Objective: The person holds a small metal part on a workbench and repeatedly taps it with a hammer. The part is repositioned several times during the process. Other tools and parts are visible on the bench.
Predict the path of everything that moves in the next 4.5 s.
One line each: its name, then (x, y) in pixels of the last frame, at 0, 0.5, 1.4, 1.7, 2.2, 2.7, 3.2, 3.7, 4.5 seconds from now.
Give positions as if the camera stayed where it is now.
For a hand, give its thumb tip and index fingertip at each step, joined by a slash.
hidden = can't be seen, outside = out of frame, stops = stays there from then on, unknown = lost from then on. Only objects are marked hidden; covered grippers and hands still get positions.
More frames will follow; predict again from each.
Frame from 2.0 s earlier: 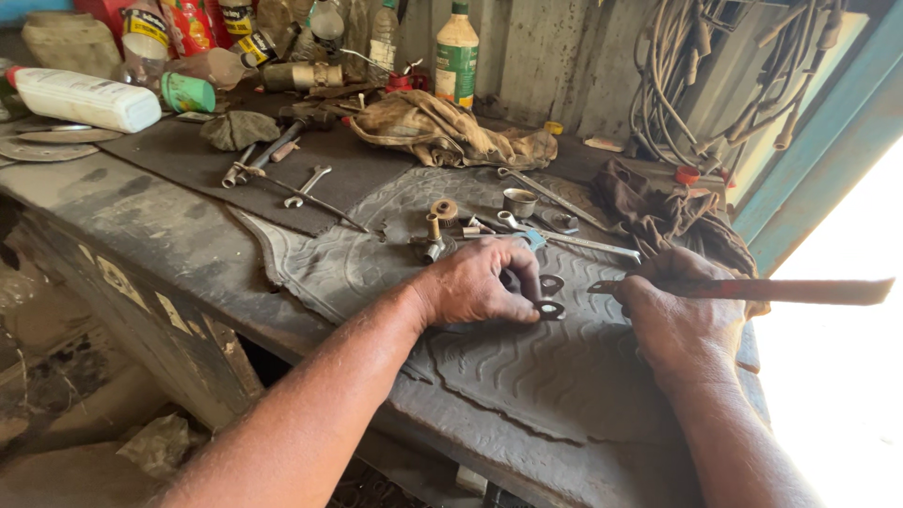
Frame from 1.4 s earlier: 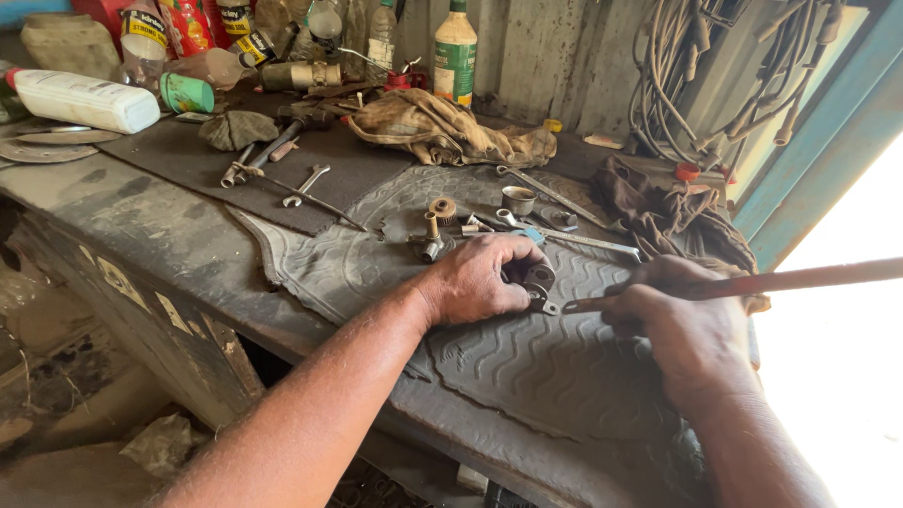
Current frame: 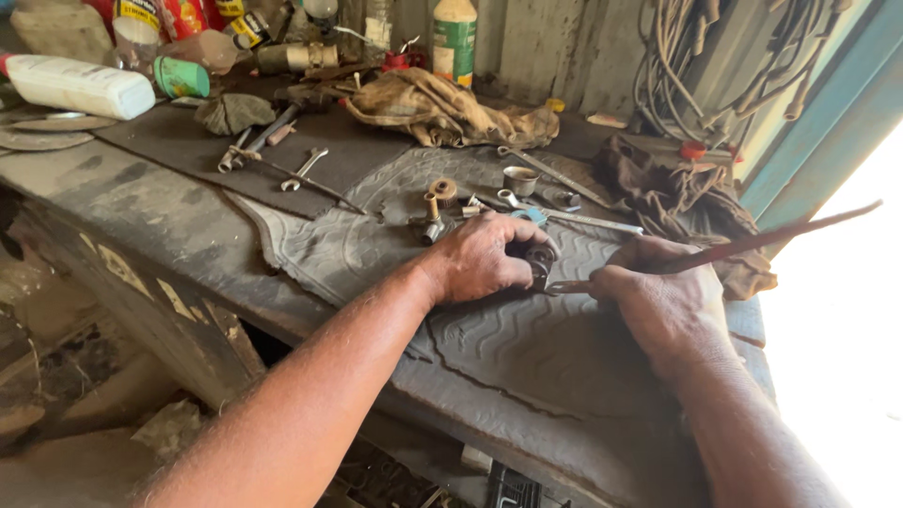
red hacksaw blade: (717, 253) (728, 253) (737, 255) (711, 250) (721, 249) (717, 247) (723, 243) (716, 239) (712, 232)
right hand: (607, 280)/(616, 281) (604, 279)/(606, 280) (615, 265)/(617, 254) (602, 276)/(599, 269) (604, 269)/(607, 258) (604, 266)/(603, 255) (605, 268)/(602, 255) (609, 264)/(604, 254) (616, 258)/(604, 256)

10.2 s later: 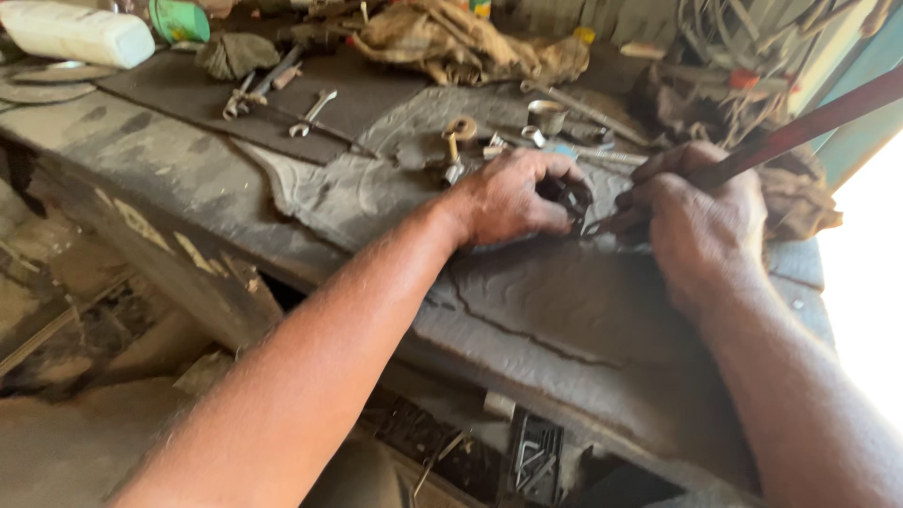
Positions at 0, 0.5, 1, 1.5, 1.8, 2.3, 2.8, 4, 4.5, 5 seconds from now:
red hacksaw blade: (748, 158) (734, 161) (731, 163) (734, 162) (747, 167) (758, 170) (759, 172) (756, 173) (767, 179) (781, 173)
left hand: (567, 228)/(583, 192) (566, 225)/(585, 190) (567, 225)/(586, 192) (569, 224)/(588, 192) (569, 229)/(585, 199) (592, 227)/(585, 197) (583, 232)/(607, 189) (586, 239)/(590, 191) (585, 241)/(590, 194) (585, 242)/(591, 198)
right hand: (642, 185)/(638, 178) (647, 184)/(644, 176) (644, 181)/(645, 172) (641, 182)/(639, 170) (653, 181)/(651, 169) (651, 183)/(653, 177) (649, 186)/(650, 179) (667, 190)/(653, 183) (656, 193)/(650, 184) (686, 188)/(670, 179)

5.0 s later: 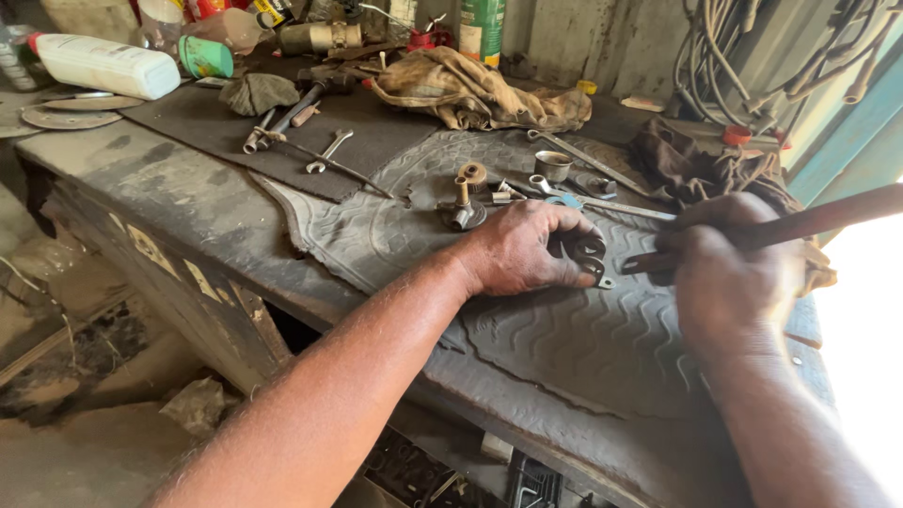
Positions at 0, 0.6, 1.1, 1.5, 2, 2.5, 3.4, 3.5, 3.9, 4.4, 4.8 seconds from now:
red hacksaw blade: (776, 230) (761, 229) (770, 227) (760, 229) (756, 220) (758, 227) (747, 218) (730, 223) (748, 218) (756, 223) (768, 215)
right hand: (686, 239)/(671, 230) (685, 247)/(667, 235) (680, 243)/(666, 234) (678, 245)/(666, 235) (657, 249)/(645, 239) (658, 241)/(649, 232) (652, 242)/(639, 234) (653, 236)/(644, 229) (659, 243)/(644, 239) (653, 246)/(636, 239) (671, 238)/(653, 229)

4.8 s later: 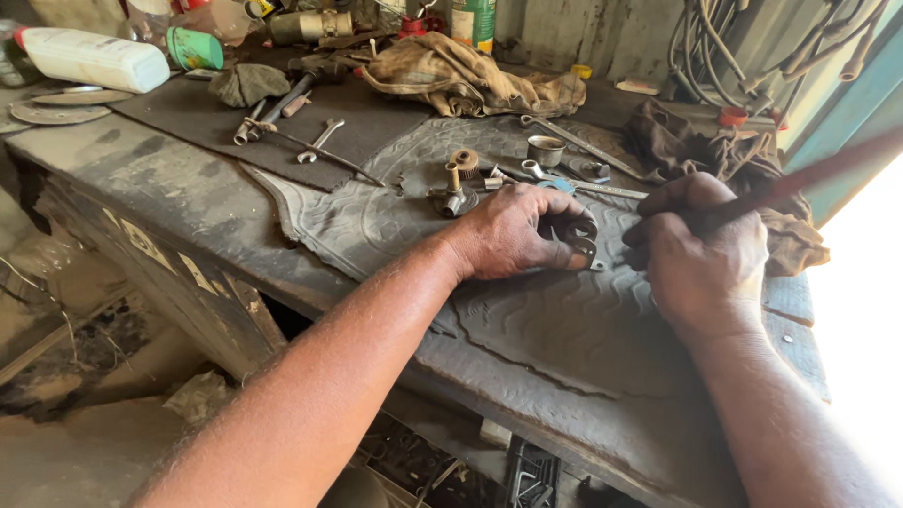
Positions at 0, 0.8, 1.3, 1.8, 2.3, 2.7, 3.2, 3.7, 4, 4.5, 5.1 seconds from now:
red hacksaw blade: (762, 195) (736, 185) (747, 173) (744, 182) (744, 165) (743, 182) (733, 152) (761, 175) (744, 198) (744, 207) (729, 203)
left hand: (580, 270)/(588, 227) (577, 269)/(585, 225) (577, 270)/(584, 230) (579, 270)/(589, 230) (579, 271)/(588, 231) (577, 269)/(587, 228) (577, 269)/(585, 223) (580, 240)/(569, 237) (574, 226)/(570, 227) stops
right hand: (666, 221)/(647, 212) (646, 214)/(640, 204) (634, 203)/(645, 207) (631, 194)/(641, 212) (628, 188)/(642, 206) (635, 195)/(647, 199) (631, 179)/(654, 217) (634, 185)/(639, 202) (627, 199)/(631, 189) (639, 201)/(644, 185) (612, 214)/(615, 202)

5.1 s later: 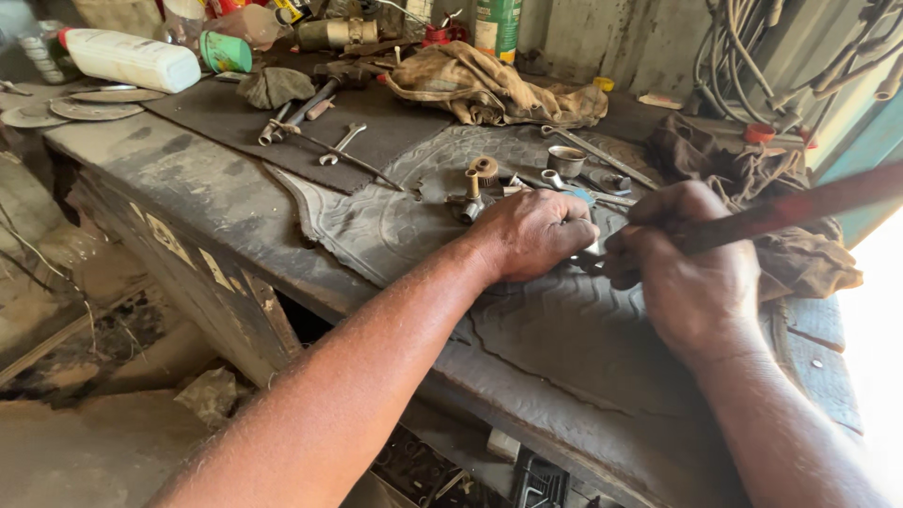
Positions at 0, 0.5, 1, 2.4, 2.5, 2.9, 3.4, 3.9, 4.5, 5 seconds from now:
red hacksaw blade: (755, 220) (754, 225) (761, 224) (755, 202) (759, 206) (765, 207) (770, 214) (774, 227) (776, 209) (784, 229)
left hand: (592, 233)/(587, 237) (595, 231)/(581, 235) (593, 233)/(583, 233) (593, 234)/(579, 233) (589, 234)/(578, 233) (590, 236)/(582, 230) (581, 248)/(593, 237) (580, 232)/(582, 229) (573, 248)/(588, 224) (567, 246)/(580, 233)
right hand: (633, 227)/(636, 215) (651, 224)/(654, 212) (656, 223)/(656, 209) (652, 231)/(649, 220) (660, 234)/(655, 222) (664, 232)/(656, 222) (666, 230)/(660, 219) (664, 217)/(672, 206) (648, 218)/(660, 212) (635, 225)/(656, 224)

